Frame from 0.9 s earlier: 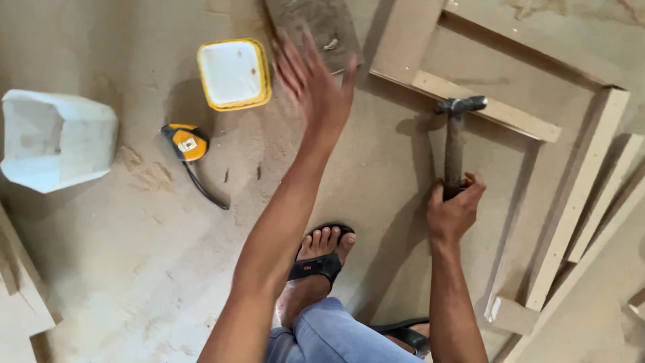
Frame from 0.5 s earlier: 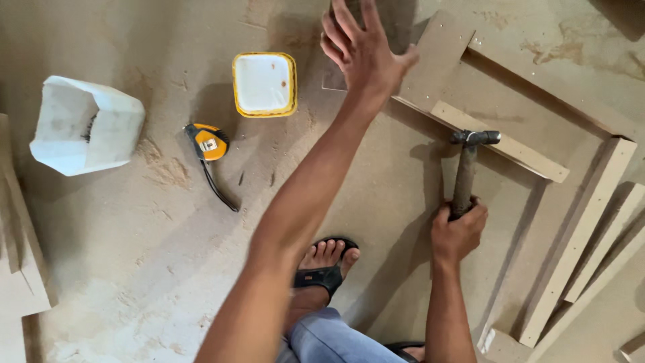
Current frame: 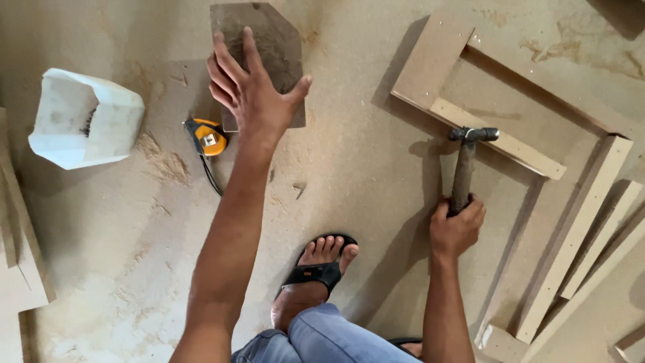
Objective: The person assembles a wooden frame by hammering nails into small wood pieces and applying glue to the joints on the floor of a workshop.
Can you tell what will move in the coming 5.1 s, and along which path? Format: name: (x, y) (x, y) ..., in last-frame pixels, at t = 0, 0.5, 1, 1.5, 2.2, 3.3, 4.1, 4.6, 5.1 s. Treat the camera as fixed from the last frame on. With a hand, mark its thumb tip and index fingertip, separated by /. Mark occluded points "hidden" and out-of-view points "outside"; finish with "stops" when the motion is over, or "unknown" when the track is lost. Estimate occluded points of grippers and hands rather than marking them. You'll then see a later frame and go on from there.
hammer with wooden handle: (465, 166) (466, 164) (404, 173) (335, 209) (335, 209) (335, 209) (495, 344) outside outside
dark brown board with cut corner: (258, 65) (252, 72) (223, 71) (223, 71) (223, 71) (223, 71) hidden hidden hidden
left hand: (308, 80)/(241, 23) (228, 52)/(220, 53) (229, 132)/(222, 137) (246, 204)/(243, 200) (272, 199)/(269, 193) (115, 196)/(106, 197) (392, 240)/(382, 237) (472, 181)/(480, 158) (465, 203)/(485, 183)
right hand: (446, 198)/(469, 194) (448, 198)/(472, 194) (406, 205)/(418, 202) (292, 224)/(291, 214) (306, 223)/(304, 215) (221, 164)/(223, 157) (470, 348)/(489, 355) outside outside

